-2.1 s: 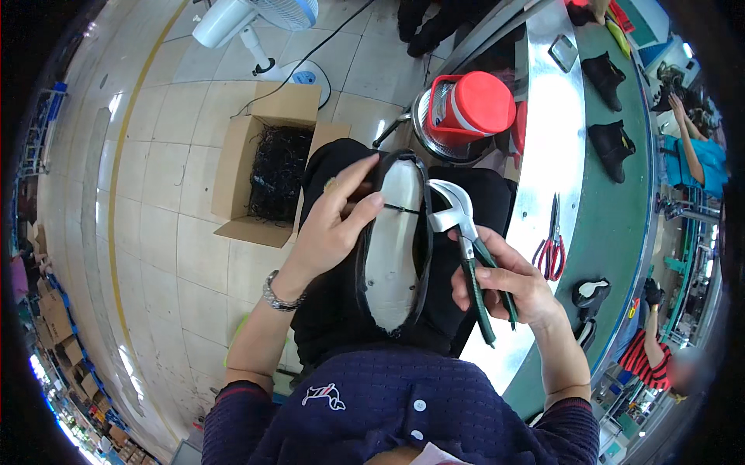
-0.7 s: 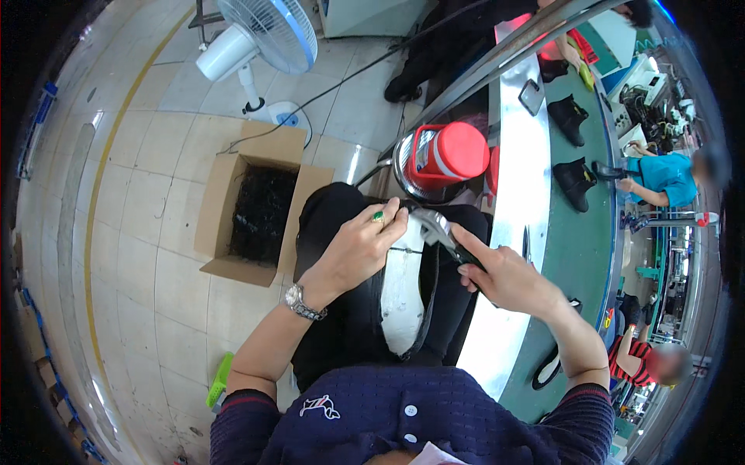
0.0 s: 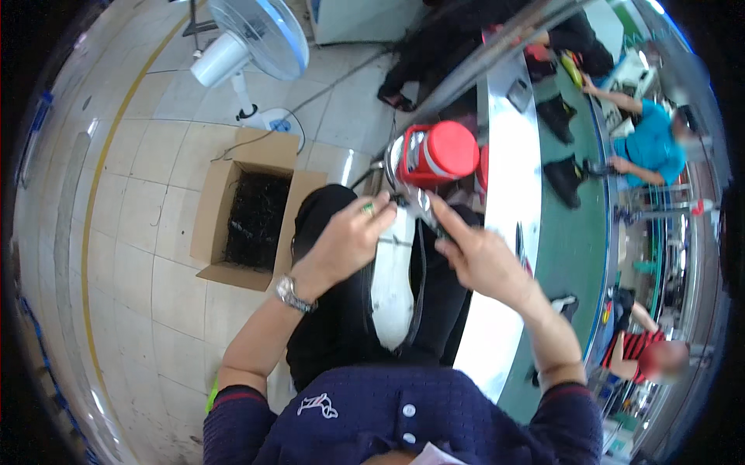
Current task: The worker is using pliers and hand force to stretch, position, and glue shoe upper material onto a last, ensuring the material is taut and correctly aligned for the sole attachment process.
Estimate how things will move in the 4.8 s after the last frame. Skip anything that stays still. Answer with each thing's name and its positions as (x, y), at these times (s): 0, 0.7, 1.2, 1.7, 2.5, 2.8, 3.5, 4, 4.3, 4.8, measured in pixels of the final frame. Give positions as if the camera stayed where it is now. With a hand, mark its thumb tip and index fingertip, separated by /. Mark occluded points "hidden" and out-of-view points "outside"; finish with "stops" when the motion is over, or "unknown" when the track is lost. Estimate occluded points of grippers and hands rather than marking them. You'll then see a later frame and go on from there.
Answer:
black shoe on last with white insole: (393, 277) (390, 274) (388, 272) (396, 277) (405, 273) (405, 273) (423, 260) (461, 232) (440, 217) (443, 224)
green-handled lasting pliers: (436, 223) (450, 242) (499, 265) (499, 265) (499, 265) (499, 265) (499, 265) (490, 255) (510, 264) (486, 255)
red-handled scissors: (521, 253) (521, 253) (520, 262) (488, 310) (488, 315) (526, 265) (527, 252) stops
thin black string: (396, 243) (391, 240) (379, 235) (395, 238) (407, 239) (439, 247) (231, 170) hidden hidden hidden
left hand: (378, 222)/(393, 204) (380, 215)/(367, 189) (374, 212)/(386, 188) (392, 245)/(386, 216) (376, 223)/(376, 226) (365, 226)/(371, 209) (214, 193)/(210, 170) (461, 208)/(461, 178) (471, 196)/(450, 187) (439, 249)/(457, 200)
right hand: (444, 249)/(438, 197) (452, 263)/(459, 215) (511, 280)/(522, 270) (509, 337)/(463, 320) (470, 314)/(470, 318) (519, 273)/(530, 268) (426, 309)/(451, 256) (484, 261)/(496, 252) (503, 263)/(499, 250) (477, 261)/(482, 224)

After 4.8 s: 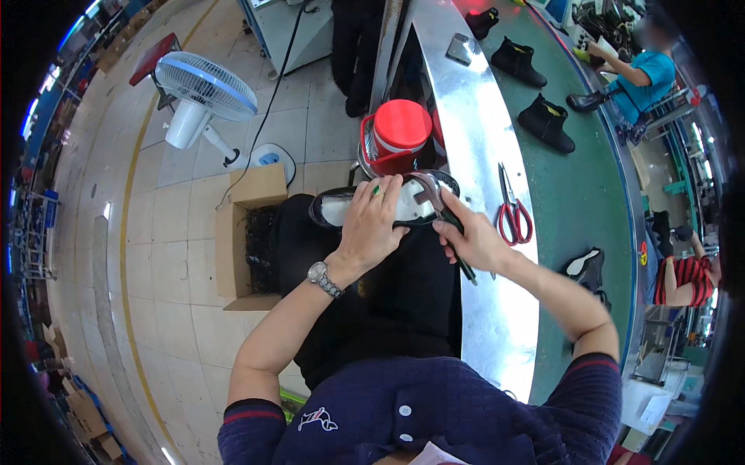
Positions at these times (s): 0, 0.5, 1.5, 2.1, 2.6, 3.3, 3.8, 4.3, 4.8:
black shoe on last with white insole: (387, 202) (381, 198) (376, 194) (377, 190) (375, 188) (364, 182) (373, 215) (315, 253) (322, 251)
green-handled lasting pliers: (446, 219) (445, 189) (437, 179) (423, 179) (406, 165) (370, 188) (425, 197) (342, 256) (340, 265)
left hand: (402, 228)/(396, 175) (402, 220)/(396, 180) (403, 210)/(394, 173) (383, 213)/(372, 171) (377, 211)/(370, 180) (347, 212)/(338, 178) (344, 248)/(310, 186) (288, 256)/(298, 268) (315, 275)/(311, 270)
right hand: (437, 227)/(436, 189) (442, 192)/(440, 154) (432, 179)/(428, 139) (423, 194)/(417, 156) (406, 194)/(391, 150) (382, 203)/(368, 157) (421, 208)/(415, 171) (351, 275)/(337, 236) (362, 279)/(330, 255)

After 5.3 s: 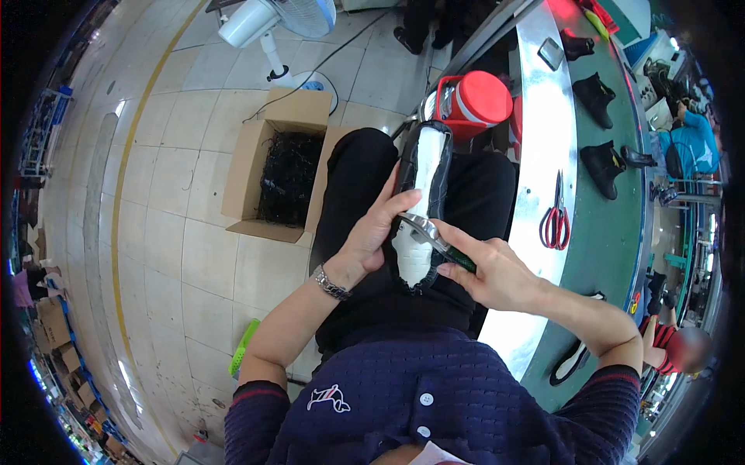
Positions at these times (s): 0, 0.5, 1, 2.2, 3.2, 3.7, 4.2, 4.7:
black shoe on last with white insole: (420, 206) (409, 201) (412, 204) (422, 203) (412, 201) (413, 200) (407, 200) (404, 194)
green-handled lasting pliers: (442, 245) (437, 136) (431, 178) (441, 247) (410, 212) (408, 240) (370, 330) (386, 215)
left hand: (415, 191)/(406, 164) (413, 188)/(403, 153) (412, 199)/(400, 160) (399, 207)/(407, 177) (397, 236)/(396, 182) (407, 260)/(403, 213) (406, 284)/(412, 255) (405, 283)/(411, 251)
right hand: (446, 264)/(430, 220) (452, 166)/(428, 118) (446, 196)/(419, 152) (460, 257)/(421, 229) (428, 228)/(394, 189) (429, 256)/(382, 220) (420, 306)/(354, 300) (429, 227)/(381, 175)

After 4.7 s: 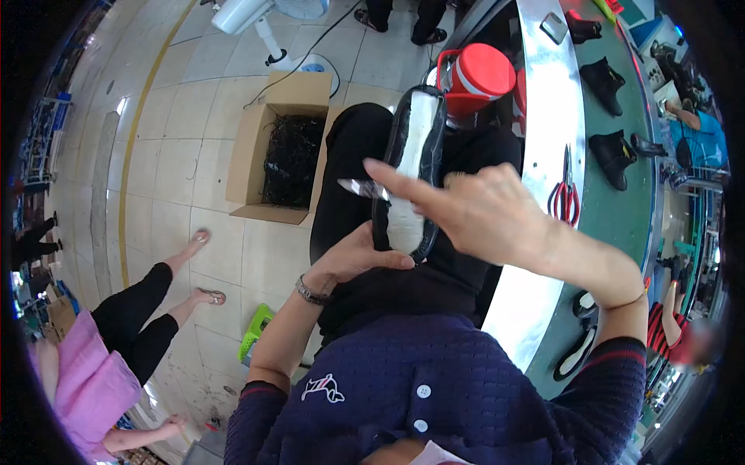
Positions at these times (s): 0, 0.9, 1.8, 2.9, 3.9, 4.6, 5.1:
black shoe on last with white insole: (410, 172) (412, 178) (409, 177) (438, 225) (444, 201) (492, 183) (614, 269)
green-handled lasting pliers: (390, 194) (435, 135) (511, 146) (477, 286) hidden hidden (554, 248)
left hand: (411, 264)/(418, 231) (412, 266)/(416, 234) (425, 167)/(409, 149) (459, 199)/(442, 185) (461, 182)/(439, 167) (416, 117)/(446, 124) (429, 137)/(435, 134)
right hand: (435, 206)/(383, 152) (452, 151)/(415, 109) (499, 165)/(500, 129) (459, 276)/(484, 306) (512, 226)/(516, 226) (529, 247)/(537, 194) (618, 286)/(624, 283)

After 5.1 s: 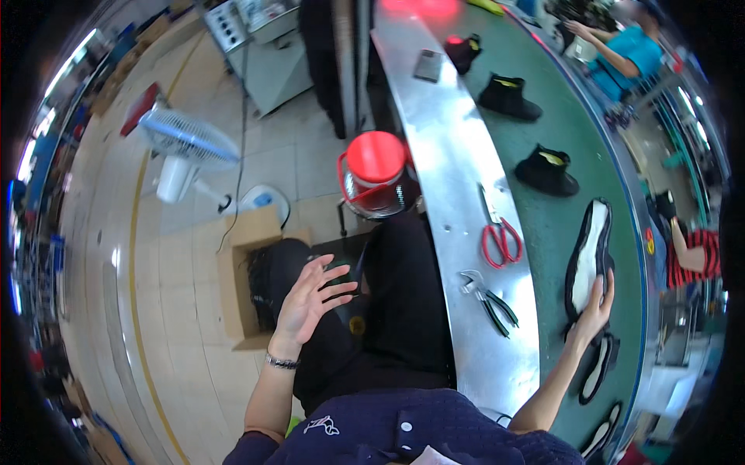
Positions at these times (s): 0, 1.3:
left hand: (318, 268)/(333, 257) (441, 331)/(435, 250)

